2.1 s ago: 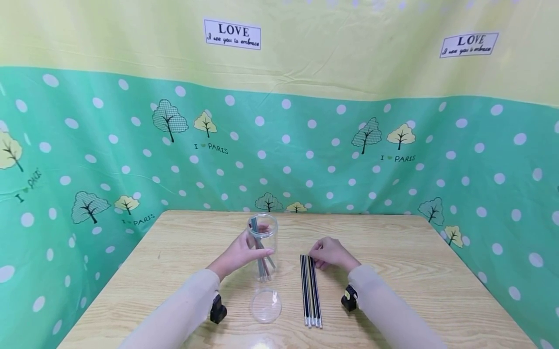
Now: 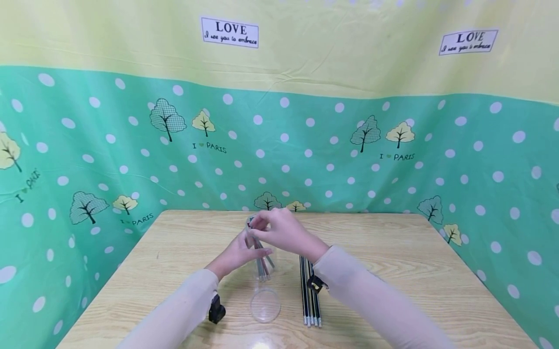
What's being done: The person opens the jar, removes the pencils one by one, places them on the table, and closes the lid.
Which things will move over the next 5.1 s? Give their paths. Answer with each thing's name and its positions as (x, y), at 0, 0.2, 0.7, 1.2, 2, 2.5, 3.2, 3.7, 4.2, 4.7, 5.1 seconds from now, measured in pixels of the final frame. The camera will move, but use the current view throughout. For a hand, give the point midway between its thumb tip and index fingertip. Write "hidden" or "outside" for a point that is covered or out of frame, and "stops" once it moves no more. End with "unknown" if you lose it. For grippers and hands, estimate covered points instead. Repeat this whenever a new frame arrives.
green striped pencil: (264, 249) (264, 249) (262, 249) (262, 249) (262, 233) (270, 212) (289, 194) (306, 216) (318, 243) (322, 268) (321, 284)
right hand: (246, 231) (245, 231) (245, 232) (248, 224) (257, 201) (271, 180) (298, 157) (303, 172) (311, 202) (316, 229) (313, 248)

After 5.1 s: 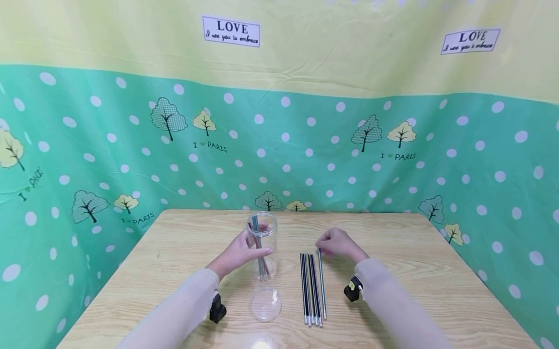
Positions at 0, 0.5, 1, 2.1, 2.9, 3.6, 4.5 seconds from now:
right hand: (314, 247) (312, 256) (311, 255) (284, 216) (253, 223) (246, 227) (246, 224)

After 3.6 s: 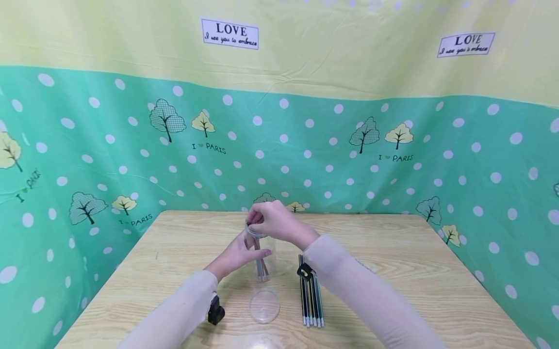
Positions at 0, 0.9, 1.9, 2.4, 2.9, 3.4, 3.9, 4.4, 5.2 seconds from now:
red striped pencil: (259, 252) (260, 250) (263, 226) (272, 206) (289, 189) (306, 198) (319, 225) (324, 260) (322, 287)
right hand: (245, 228) (245, 225) (257, 197) (273, 173) (296, 154) (306, 159) (313, 185) (317, 221) (315, 254)

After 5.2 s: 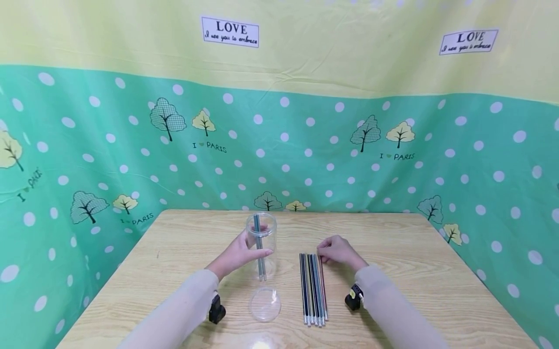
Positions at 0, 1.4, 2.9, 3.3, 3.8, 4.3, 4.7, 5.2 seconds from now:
green striped pencil: (261, 247) (261, 247) (261, 247) (261, 247) (262, 247) (263, 244) (265, 239) (269, 226)
right hand: (316, 253) (308, 237) (260, 217) (256, 219) (254, 221) (258, 215) (262, 207) (269, 197)

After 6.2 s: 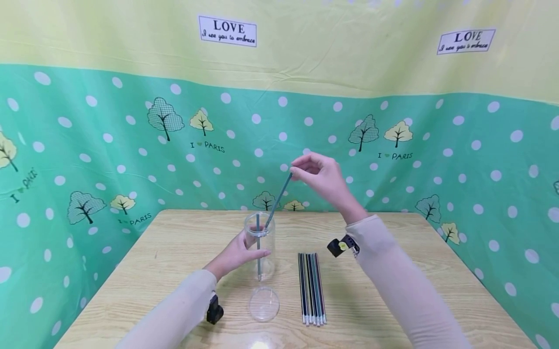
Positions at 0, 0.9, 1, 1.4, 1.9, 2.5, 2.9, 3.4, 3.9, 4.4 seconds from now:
green striped pencil: (277, 203) (304, 189) (309, 195) (318, 216) (323, 251) (325, 284) (324, 289) stops
right hand: (289, 169) (318, 157) (320, 158) (324, 177) (323, 211) (320, 246) (316, 255) (314, 254) (310, 243) (293, 220)

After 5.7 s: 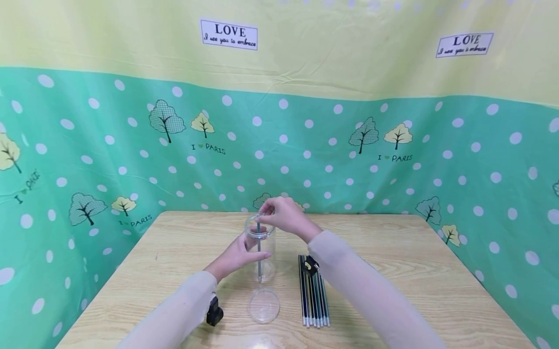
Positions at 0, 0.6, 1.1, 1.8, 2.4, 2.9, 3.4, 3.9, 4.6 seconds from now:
green striped pencil: (259, 249) (259, 248) (260, 240) (263, 228) (271, 210) (282, 196) (296, 190) (309, 205) (327, 255)
right hand: (255, 220) (254, 219) (256, 213) (262, 197) (274, 178) (289, 163) (304, 154) (314, 165) (317, 215)

